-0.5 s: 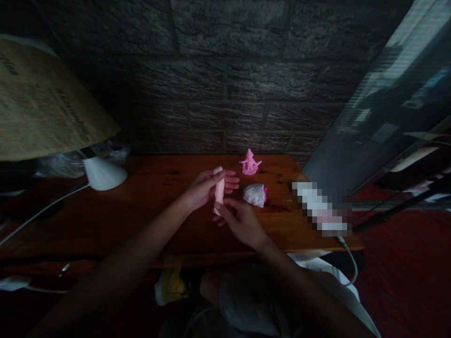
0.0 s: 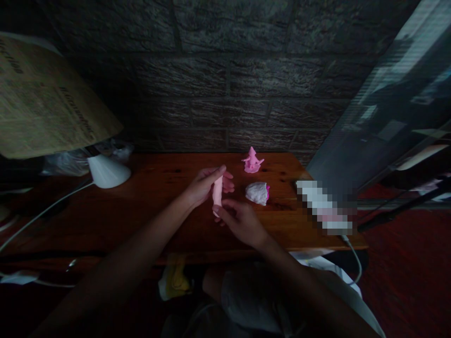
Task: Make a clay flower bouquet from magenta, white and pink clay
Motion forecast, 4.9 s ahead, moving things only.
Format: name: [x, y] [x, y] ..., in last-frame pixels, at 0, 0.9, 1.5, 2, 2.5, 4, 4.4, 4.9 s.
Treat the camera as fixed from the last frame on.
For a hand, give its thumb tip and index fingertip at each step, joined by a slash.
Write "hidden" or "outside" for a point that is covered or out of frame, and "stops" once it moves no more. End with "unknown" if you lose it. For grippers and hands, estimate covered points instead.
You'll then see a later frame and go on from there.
pale pink clay stem: [218, 192] [224, 188] [231, 183] [230, 179] [228, 178] [229, 182] [228, 183] [216, 185]
left hand: [227, 165]/[230, 177] [228, 168]/[235, 171] [236, 182]/[240, 177] [232, 176]/[233, 169] [232, 176]/[228, 171] [234, 174]/[233, 176] [234, 176]/[233, 177] [225, 181]/[226, 175]
right hand: [212, 208]/[213, 213] [221, 199]/[219, 203] [227, 193]/[224, 196] [225, 194]/[222, 197] [225, 194]/[223, 199] [221, 202]/[217, 205] [217, 204]/[217, 208] [254, 205]/[256, 174]

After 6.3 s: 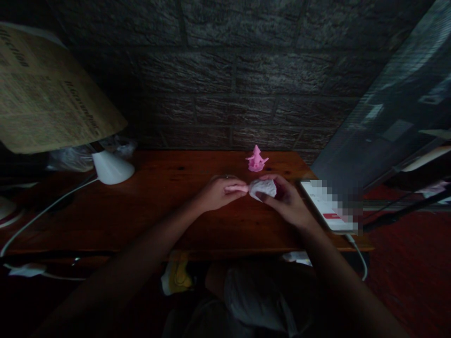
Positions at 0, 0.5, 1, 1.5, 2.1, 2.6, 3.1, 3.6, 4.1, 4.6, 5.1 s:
right hand: [257, 194]/[260, 181] [255, 196]/[257, 182] [259, 194]/[261, 181] [271, 190]/[269, 177] [264, 193]/[265, 178] [261, 196]/[260, 180] [257, 197]/[257, 183] [258, 196]/[258, 182] [260, 196]/[260, 182] [258, 197]/[258, 183] [256, 198]/[255, 184]

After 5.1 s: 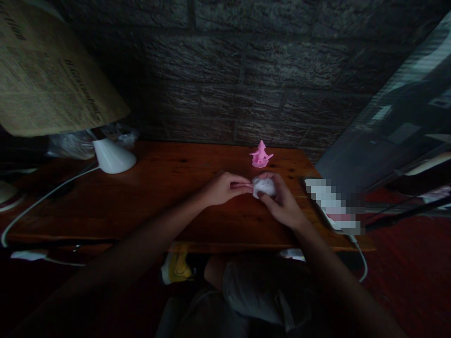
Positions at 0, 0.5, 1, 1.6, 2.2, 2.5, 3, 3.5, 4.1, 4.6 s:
white and magenta clay flower: [264, 187] [264, 172] [263, 175] [258, 166] [255, 164] [256, 168] [259, 171] [257, 172] [257, 171] [249, 159]
left hand: [253, 192]/[255, 189] [252, 188]/[250, 182] [251, 191]/[248, 177] [255, 187]/[245, 165] [250, 185]/[249, 147] [251, 195]/[253, 150] [250, 193]/[253, 157] [251, 195]/[248, 159] [250, 194]/[244, 147] [244, 180]/[243, 153]
right hand: [259, 193]/[258, 180] [269, 183]/[281, 161] [271, 185]/[276, 164] [251, 180]/[265, 157] [260, 176]/[265, 153] [259, 172]/[260, 151] [260, 175]/[254, 161] [262, 175]/[258, 158] [258, 183]/[263, 149] [243, 187]/[245, 167]

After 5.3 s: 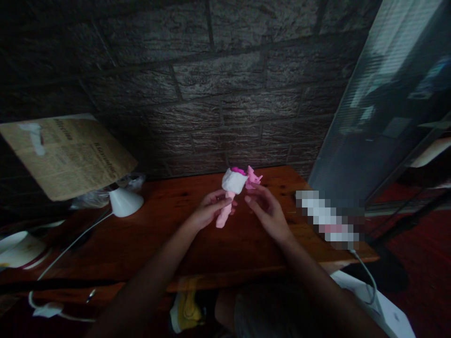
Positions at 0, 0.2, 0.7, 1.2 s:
pale pink clay stem: [225, 212] [228, 211] [232, 199] [233, 202]
white and magenta clay flower: [235, 180] [238, 183] [244, 188] [246, 193]
left hand: [233, 201]/[233, 196] [239, 205]/[236, 196] [240, 204]/[236, 185] [241, 207]/[240, 190]
right hand: [246, 200]/[248, 187] [255, 193]/[255, 187] [249, 198]/[253, 192] [249, 202]/[248, 206]

